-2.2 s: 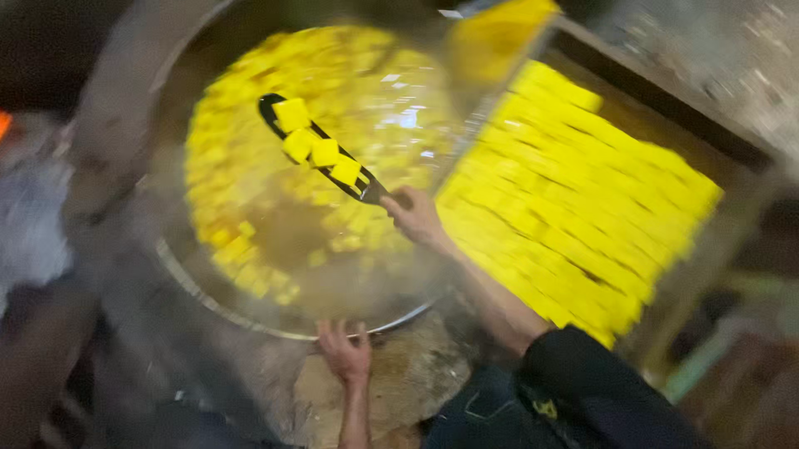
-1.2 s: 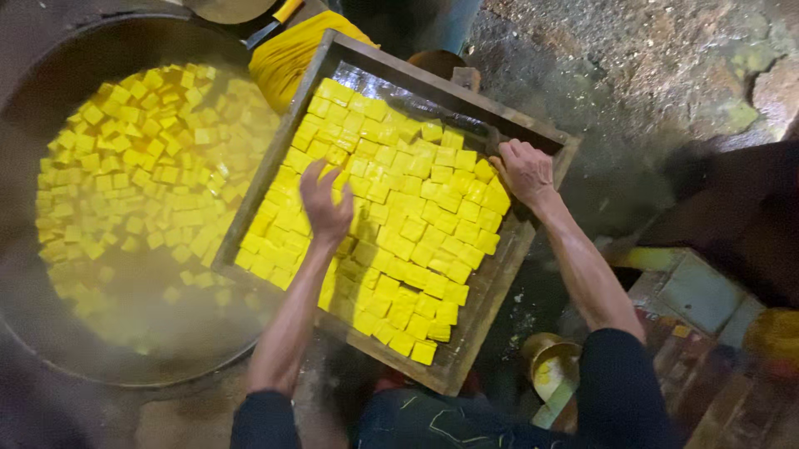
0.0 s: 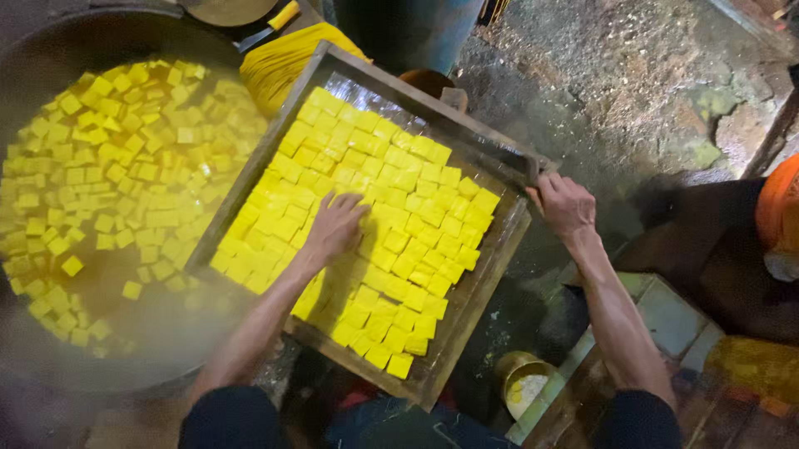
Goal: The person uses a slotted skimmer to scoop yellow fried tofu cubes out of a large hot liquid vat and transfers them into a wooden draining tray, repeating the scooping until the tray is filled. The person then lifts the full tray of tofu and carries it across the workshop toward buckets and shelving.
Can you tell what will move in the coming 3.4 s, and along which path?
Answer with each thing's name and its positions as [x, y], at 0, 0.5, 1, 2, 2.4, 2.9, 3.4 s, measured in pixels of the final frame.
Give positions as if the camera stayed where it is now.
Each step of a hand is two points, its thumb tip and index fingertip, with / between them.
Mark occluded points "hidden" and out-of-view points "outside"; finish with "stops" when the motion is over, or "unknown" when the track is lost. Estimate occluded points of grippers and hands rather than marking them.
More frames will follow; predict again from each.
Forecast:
black slotted skimmer: [497, 153] [311, 152] [196, 262] [136, 267] [156, 260] [133, 205] [491, 217]
scoopful of yellow tofu cubes: hidden hidden hidden [96, 262] [123, 244] [89, 163] [470, 188]
left hand: [359, 226]/[369, 206] [178, 343]/[168, 334] [206, 342]/[190, 334] [221, 351]/[212, 343] [217, 357]/[211, 350] [217, 370]/[201, 362] [193, 357]/[179, 349]
right hand: [521, 191]/[538, 188] [338, 213]/[339, 219] [209, 282]/[232, 273] [152, 277]/[174, 272] [154, 271]/[177, 271] [176, 241]/[185, 244] [523, 250]/[533, 248]

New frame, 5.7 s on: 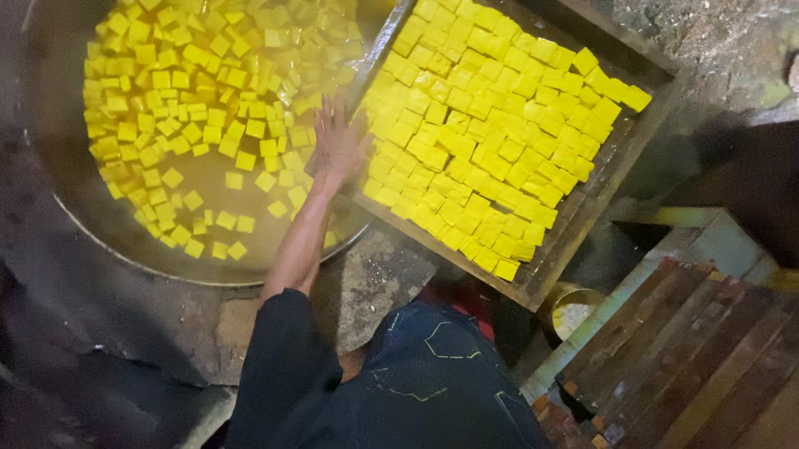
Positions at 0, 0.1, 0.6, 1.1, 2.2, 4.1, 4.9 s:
square wooden draining tray: [502, 135] [502, 135] [502, 135] [502, 135] [434, 139] [610, 34] outside
scoopful of yellow tofu cubes: [611, 84] [611, 84] [611, 84] [611, 84] [611, 84] [712, 44] outside
left hand: [377, 133]/[368, 101] [380, 128]/[370, 115] [410, 78]/[398, 46] [440, 36]/[434, 7] [403, 254]/[382, 258] unknown
right hand: [750, 342]/[767, 344] [661, 374]/[678, 374] [541, 368]/[539, 368] [539, 352]/[538, 356] [586, 284]/[588, 281] outside/[682, 23] outside

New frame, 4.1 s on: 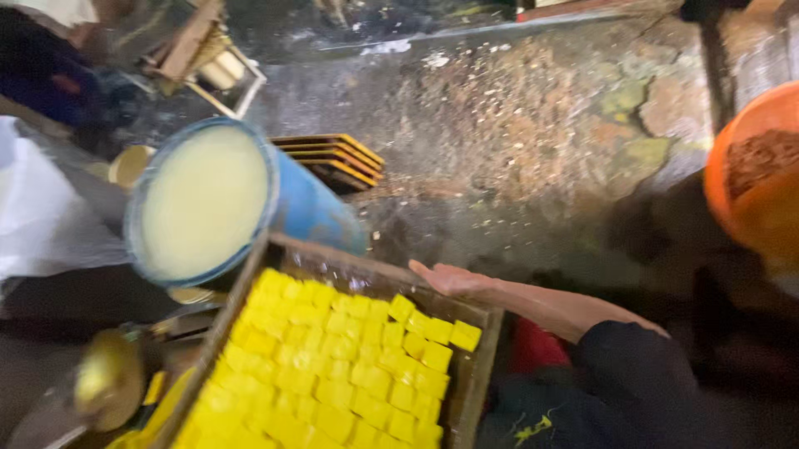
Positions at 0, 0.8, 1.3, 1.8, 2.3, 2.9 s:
square wooden draining tray: [340, 380] outside outside outside outside outside
scoopful of yellow tofu cubes: [433, 327] [719, 84] outside outside outside outside
right hand: [415, 264]/[432, 278] outside/[757, 72] outside outside outside outside

